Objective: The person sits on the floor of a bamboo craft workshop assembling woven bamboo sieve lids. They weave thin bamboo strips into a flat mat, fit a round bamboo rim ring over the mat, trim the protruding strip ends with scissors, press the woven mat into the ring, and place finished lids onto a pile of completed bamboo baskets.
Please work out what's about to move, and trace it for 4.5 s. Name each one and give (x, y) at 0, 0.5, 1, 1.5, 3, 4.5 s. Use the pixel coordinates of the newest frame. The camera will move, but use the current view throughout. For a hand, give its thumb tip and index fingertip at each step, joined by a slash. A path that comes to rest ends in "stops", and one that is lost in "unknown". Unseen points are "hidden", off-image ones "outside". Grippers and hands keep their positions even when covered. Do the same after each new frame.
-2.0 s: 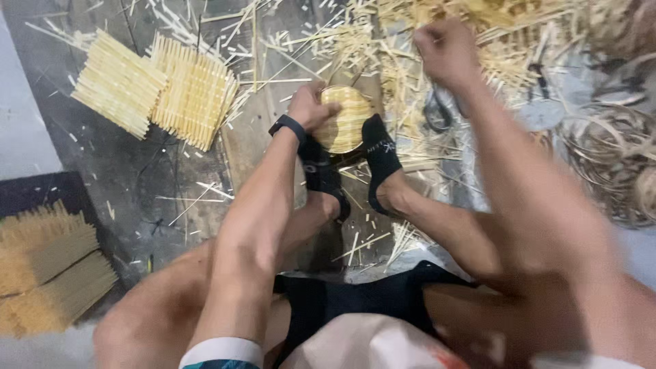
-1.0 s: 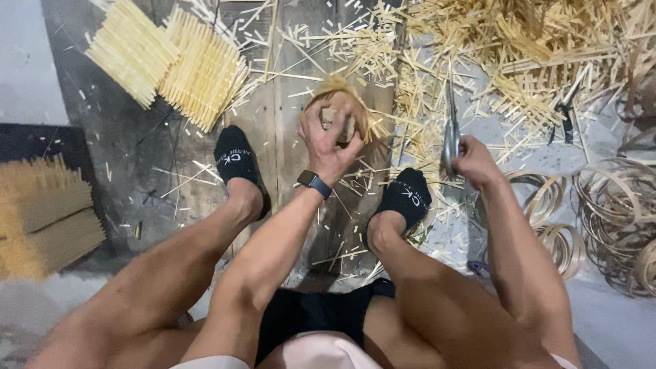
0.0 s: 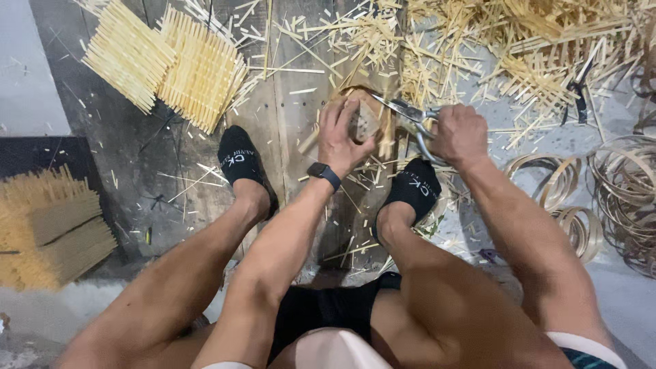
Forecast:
large metal scissors: (412, 116) (420, 111) (420, 121) (427, 123) (433, 132) (511, 143)
round wooden mold with block handle: (358, 118) (364, 118) (366, 129) (370, 137) (394, 150) (464, 157)
round woven bamboo lid: (357, 113) (362, 114) (362, 127) (367, 135) (388, 147) (462, 155)
left hand: (370, 137)/(354, 98) (371, 145)/(366, 98) (368, 149)/(360, 109) (365, 157)/(374, 121) (378, 176)/(401, 158) (468, 185)/(487, 147)
right hand: (428, 132)/(449, 121) (434, 124)/(452, 112) (438, 135)/(451, 123) (435, 143)/(457, 130) (451, 151)/(475, 140) (536, 157)/(553, 157)

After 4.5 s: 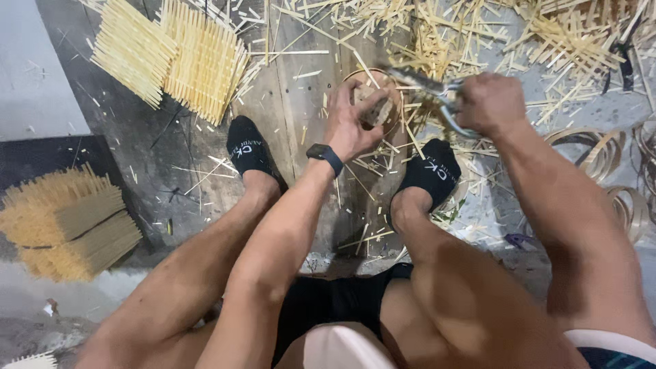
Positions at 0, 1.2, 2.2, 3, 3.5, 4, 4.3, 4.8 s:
large metal scissors: (441, 91) (545, 59) stops
round wooden mold with block handle: (371, 103) (449, 111) (441, 123) (427, 124) (458, 108) (490, 133) (467, 136) (464, 136)
round woven bamboo lid: (369, 100) (449, 107) (439, 119) (421, 123) (434, 95) (368, 87) (378, 93) hidden
left hand: (381, 129)/(387, 90) (439, 77)/(432, 68) (439, 84)/(437, 77) (403, 121)/(398, 114) (430, 89)/(419, 88) (341, 76)/(338, 73) (349, 68)/(347, 67) (359, 22)/(360, 9)
right hand: (458, 102)/(475, 101) (491, 115)/(499, 124) (468, 109)/(471, 107) (460, 122)/(467, 123) (455, 121)/(457, 101) (512, 140)/(494, 125) (487, 142)/(476, 128) (489, 134)/(472, 121)

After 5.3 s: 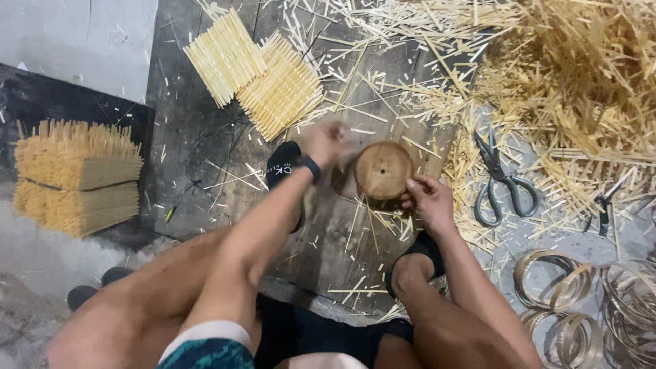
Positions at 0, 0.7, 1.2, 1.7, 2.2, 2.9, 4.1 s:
woven bamboo strip mat: (226, 57) (223, 52) (227, 47) (201, 15) (384, 169) (373, 166) (379, 170)
left hand: (359, 141)/(345, 127) (240, 82)/(208, 93) (239, 72)/(211, 91) (187, 30)/(167, 11) (342, 207)/(358, 189) (347, 165)/(338, 156) (444, 162)/(442, 195)
right hand: (409, 185)/(409, 180) (429, 228)/(422, 226) (435, 227)/(428, 223) (432, 209)/(427, 215) (407, 179)/(411, 175) (402, 174)/(412, 167) (460, 214)/(463, 194)

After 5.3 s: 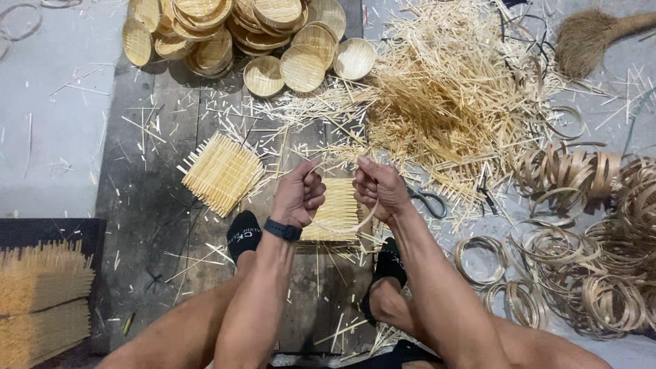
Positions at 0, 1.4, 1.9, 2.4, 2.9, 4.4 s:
woven bamboo strip mat: (330, 208) (330, 208) (330, 208) (330, 208) (332, 204) (347, 203)
bamboo rim ring: (339, 193) (327, 207) (326, 208) (327, 209) (332, 210) (341, 202)
left hand: (315, 160)/(304, 180) (304, 202)/(301, 198) (306, 201)/(301, 196) (307, 198)/(301, 197) (335, 184)/(335, 182) (342, 215)/(342, 208)
right hand: (364, 158)/(362, 178) (348, 201)/(352, 197) (347, 200)/(352, 196) (346, 200)/(351, 196) (325, 227)/(323, 240) (450, 183)/(458, 184)

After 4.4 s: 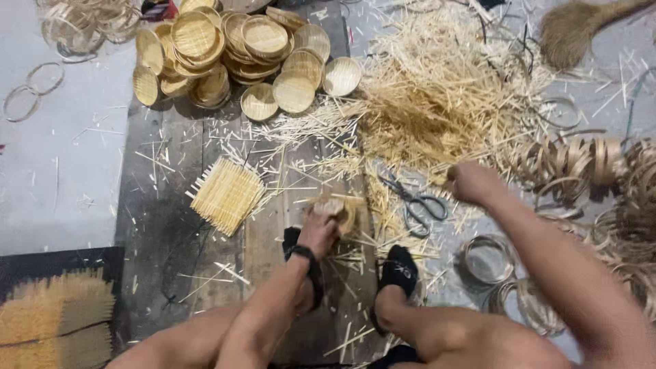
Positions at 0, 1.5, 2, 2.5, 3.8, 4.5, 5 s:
large metal scissors: (410, 200) (409, 218) (400, 233) (393, 219) (385, 215) (388, 215) (380, 214)
round wooden mold with block handle: (330, 211) (344, 212) (344, 213) (349, 215) stops
woven bamboo strip mat: (336, 215) (345, 210) (345, 211) (348, 215) stops
bamboo rim ring: (336, 215) (345, 212) (345, 212) (348, 215) stops
left hand: (338, 228)/(338, 221) (354, 232)/(341, 205) (358, 225)/(341, 201) (353, 228)/(339, 203) (360, 237)/(361, 209) (359, 228)/(344, 202) (347, 236)/(349, 209)
right hand: (442, 186)/(451, 187) (387, 234)/(392, 238) (393, 243)/(410, 248) (398, 229)/(413, 221) (399, 224)/(410, 216) (396, 224)/(411, 217) (391, 227)/(403, 214)

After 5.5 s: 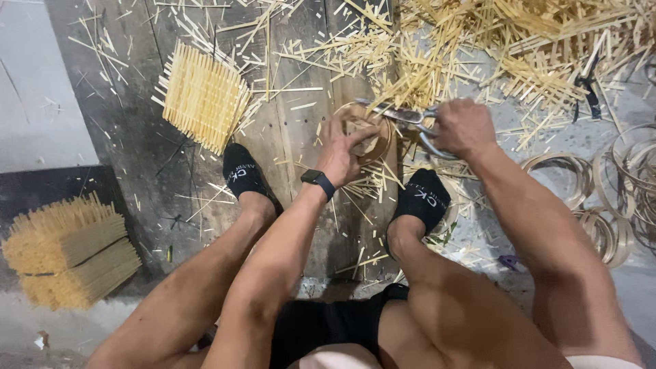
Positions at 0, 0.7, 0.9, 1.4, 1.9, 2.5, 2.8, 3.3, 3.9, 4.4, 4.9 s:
large metal scissors: (415, 119) (431, 124) (420, 117) (471, 104) (470, 93) stops
round wooden mold with block handle: (366, 133) (357, 121) (360, 120) (361, 122) (370, 143) (362, 131) (365, 132) (378, 128) (389, 143) (396, 144) (364, 130)
woven bamboo strip mat: (363, 131) (359, 122) (362, 121) (362, 123) (371, 145) (363, 137) (363, 137) (360, 124) (340, 131) outside outside
bamboo rim ring: (363, 131) (359, 122) (362, 121) (362, 123) (371, 145) (363, 137) (363, 137) (360, 124) (340, 131) outside outside
left hand: (360, 152)/(374, 129) (366, 133)/(333, 96) (369, 131)/(338, 97) (348, 89)/(341, 94) (360, 109)/(358, 105) (346, 141)/(350, 138) (352, 142)/(356, 137) (363, 116)/(365, 113) (319, 89)/(321, 112) (254, 1)/outside (353, 117)/(360, 122)
right hand: (433, 130)/(450, 119) (446, 134)/(457, 132) (431, 137)/(455, 127) (460, 135)/(498, 105) (396, 123)/(396, 128) (386, 136)/(391, 145) (387, 144)/(390, 151) (371, 137)/(385, 120) (397, 139)/(398, 129) (409, 135)/(406, 126) (387, 115)/(373, 108)

